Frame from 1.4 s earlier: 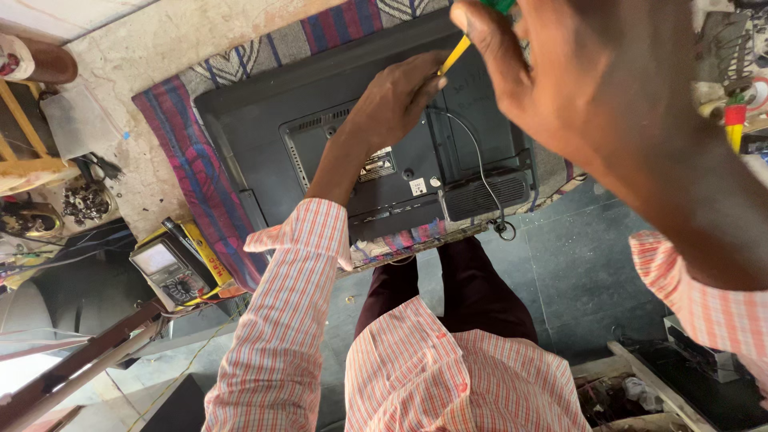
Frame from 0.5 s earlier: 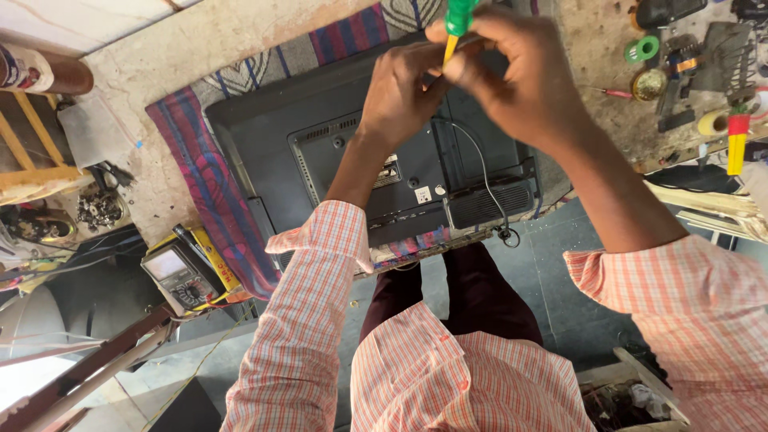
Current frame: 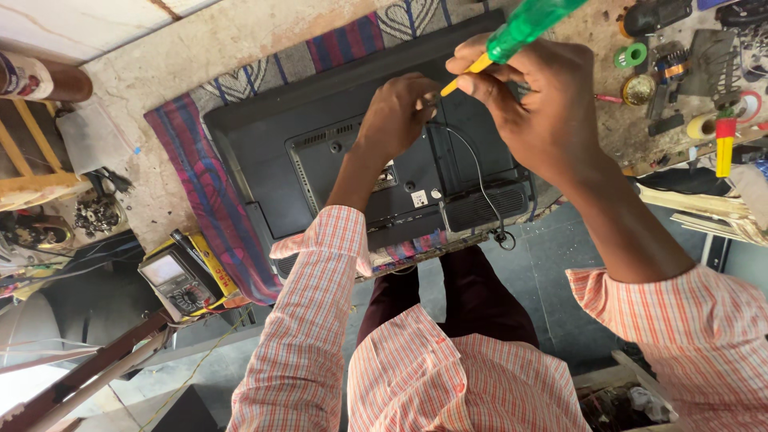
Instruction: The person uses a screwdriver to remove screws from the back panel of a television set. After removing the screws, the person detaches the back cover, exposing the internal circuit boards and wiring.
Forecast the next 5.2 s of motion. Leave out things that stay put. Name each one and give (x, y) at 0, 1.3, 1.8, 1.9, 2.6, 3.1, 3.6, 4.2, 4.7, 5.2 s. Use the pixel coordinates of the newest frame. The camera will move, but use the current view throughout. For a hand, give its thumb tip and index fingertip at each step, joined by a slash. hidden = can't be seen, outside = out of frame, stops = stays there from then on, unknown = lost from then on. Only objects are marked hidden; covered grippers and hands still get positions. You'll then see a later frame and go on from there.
green-handled screwdriver with yellow shaft: (504, 46) (523, 132) (517, 134) (520, 135) (528, 133) (523, 131) (520, 110) (511, 117) (361, 75) (353, 84)
left hand: (432, 113)/(439, 90) (464, 144)/(469, 139) (465, 143)/(470, 140) (465, 144)/(470, 141) (464, 142)/(469, 138) (473, 153)/(480, 139) (453, 147)/(457, 134) (450, 148)/(457, 140) (434, 160)/(430, 140) (351, 120)/(343, 96)
right hand: (466, 76)/(466, 58) (482, 138)/(491, 134) (481, 141)/(487, 135) (481, 141)/(487, 136) (483, 138)/(492, 135) (480, 135)/(482, 128) (467, 132)/(475, 113) (459, 127)/(466, 113) (329, 98)/(330, 90) (315, 98)/(322, 97)

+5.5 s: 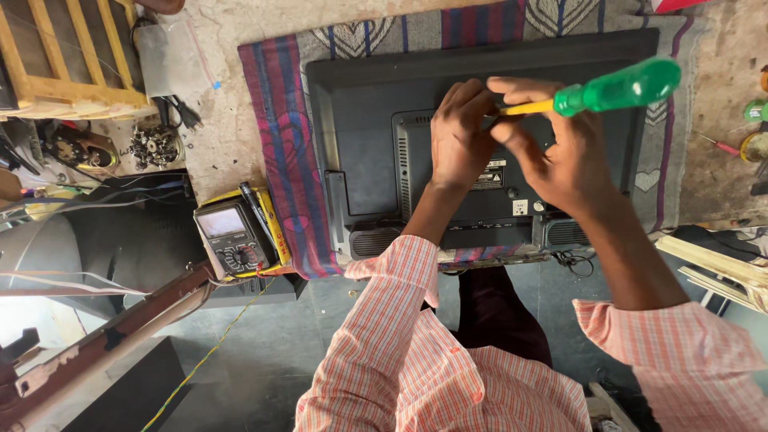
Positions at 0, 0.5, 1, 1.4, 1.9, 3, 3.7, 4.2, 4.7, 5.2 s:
green-handled screwdriver with yellow shaft: (569, 101) (591, 72) (594, 88) (476, 112) (466, 122) (440, 95) (480, 144) (433, 212) (412, 204) (447, 206)
left hand: (508, 115)/(496, 106) (515, 121)/(497, 85) (449, 115)/(446, 107) (378, 131)/(390, 112) (383, 150)/(399, 116) (406, 130)/(389, 108) (380, 153)/(378, 148) (376, 182)/(382, 170) (409, 198)/(396, 182) (374, 206)/(374, 179)
right hand: (505, 122)/(516, 102) (513, 92)/(530, 82) (498, 106)/(522, 90) (418, 116)/(423, 104) (409, 123)/(413, 114) (383, 129)/(388, 112) (400, 166)/(412, 156) (388, 209)/(393, 204) (381, 221)/(380, 206) (388, 214)/(396, 210)

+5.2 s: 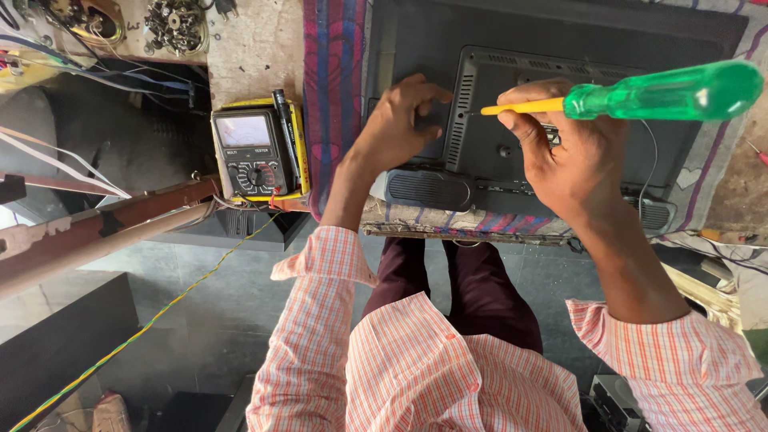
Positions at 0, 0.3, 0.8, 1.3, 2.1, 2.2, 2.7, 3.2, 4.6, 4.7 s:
green-handled screwdriver with yellow shaft: (586, 102) (563, 107) (560, 129) (508, 175) (496, 188) (487, 199) (487, 181) (493, 167) (423, 80) (423, 58)
left hand: (435, 133)/(448, 99) (424, 129)/(436, 100) (414, 134)/(424, 117) (406, 162)/(428, 155) (416, 174)/(429, 153) (428, 182)/(433, 162) (437, 163)/(418, 156) (443, 161)/(426, 154) (368, 113)/(382, 106) (384, 111)/(382, 89)
right hand: (500, 110)/(514, 105) (493, 111)/(504, 110) (469, 140)/(481, 134) (446, 174)/(453, 164) (435, 181)/(443, 168) (435, 185)/(437, 172) (430, 183)/(434, 155) (439, 169)/(444, 159) (378, 100)/(372, 82) (376, 102)/(374, 79)

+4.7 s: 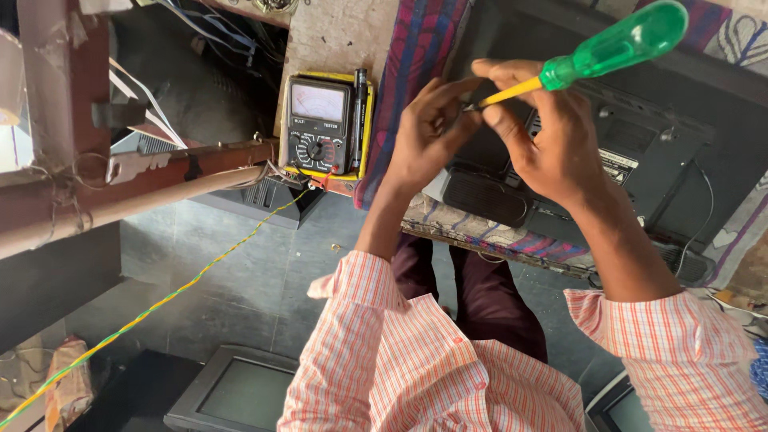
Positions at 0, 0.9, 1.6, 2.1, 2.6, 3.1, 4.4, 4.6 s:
green-handled screwdriver with yellow shaft: (558, 73) (561, 66) (555, 86) (572, 81) (608, 88) (610, 58) (543, 88) (539, 91)
left hand: (469, 116)/(472, 94) (465, 110)/(455, 101) (465, 108)/(456, 106) (469, 107)/(455, 102) (466, 103)/(455, 103) (463, 103)/(454, 105) (441, 134)/(441, 99) (441, 133)/(442, 101)
right hand: (491, 106)/(499, 83) (498, 84)/(509, 70) (488, 95)/(500, 83) (491, 97)/(509, 84) (514, 80)/(520, 74) (513, 77)/(521, 70) (475, 95)/(483, 93) (472, 95)/(481, 96)

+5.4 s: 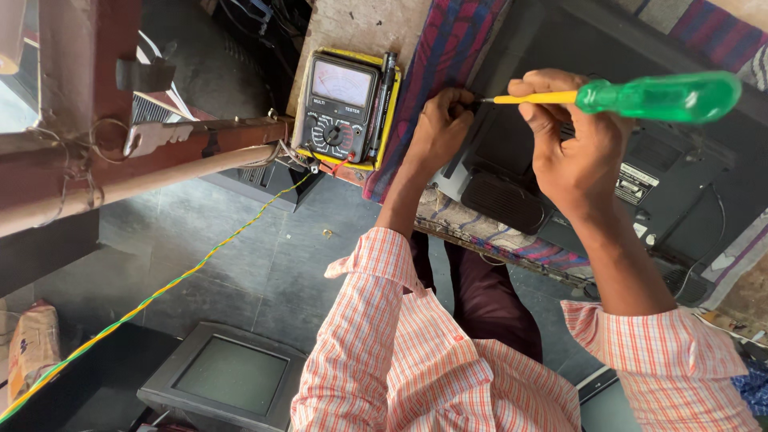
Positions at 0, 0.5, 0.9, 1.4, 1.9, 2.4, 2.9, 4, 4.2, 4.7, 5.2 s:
green-handled screwdriver with yellow shaft: (593, 97) (588, 105) (614, 96) (683, 140) (521, 234) (496, 227) (490, 211) (528, 225) (551, 240) (696, 334) (628, 295)
left hand: (466, 114)/(466, 100) (464, 106)/(466, 101) (465, 99)/(465, 100) (443, 103)/(452, 128) (430, 207)/(435, 186) (456, 212)/(451, 206) (460, 208)/(454, 193) (424, 189)/(428, 195) (428, 196)/(445, 206) (467, 233)/(471, 231) (486, 253)/(503, 242)
right hand: (516, 101)/(529, 85) (513, 100)/(532, 90) (538, 98)/(552, 85) (556, 139)/(580, 121) (474, 225)/(472, 217) (453, 225)/(458, 219) (456, 229)/(458, 218) (477, 230)/(482, 217) (488, 244)/(496, 232) (605, 306)/(624, 302) (577, 287)/(587, 282)

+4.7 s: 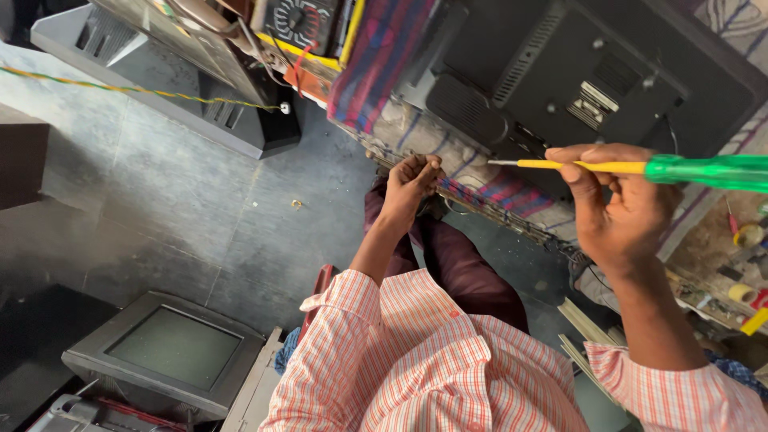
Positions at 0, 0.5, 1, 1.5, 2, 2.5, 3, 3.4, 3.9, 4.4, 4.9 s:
green-handled screwdriver with yellow shaft: (662, 169) (592, 174) (571, 167) (567, 171) (554, 182) (568, 173) (568, 170) (582, 159) (632, 217) (688, 262) (637, 255)
left hand: (434, 161)/(439, 163) (453, 183)/(470, 171) (511, 169)/(508, 163) (507, 174)/(508, 162) (507, 172)/(512, 156) (516, 164)/(517, 151) (523, 154)/(513, 140) (523, 157)/(511, 141) (472, 173)/(482, 181) (517, 197)/(527, 195) (575, 230)/(588, 221)
right hand: (566, 159)/(586, 150) (540, 170)/(551, 165) (518, 166)/(528, 159) (511, 173)/(524, 157) (509, 180)/(520, 155) (535, 171)/(539, 147) (518, 177)/(537, 162) (530, 171)/(542, 161) (561, 207)/(574, 204) (626, 237)/(639, 238) (595, 236)/(611, 239)

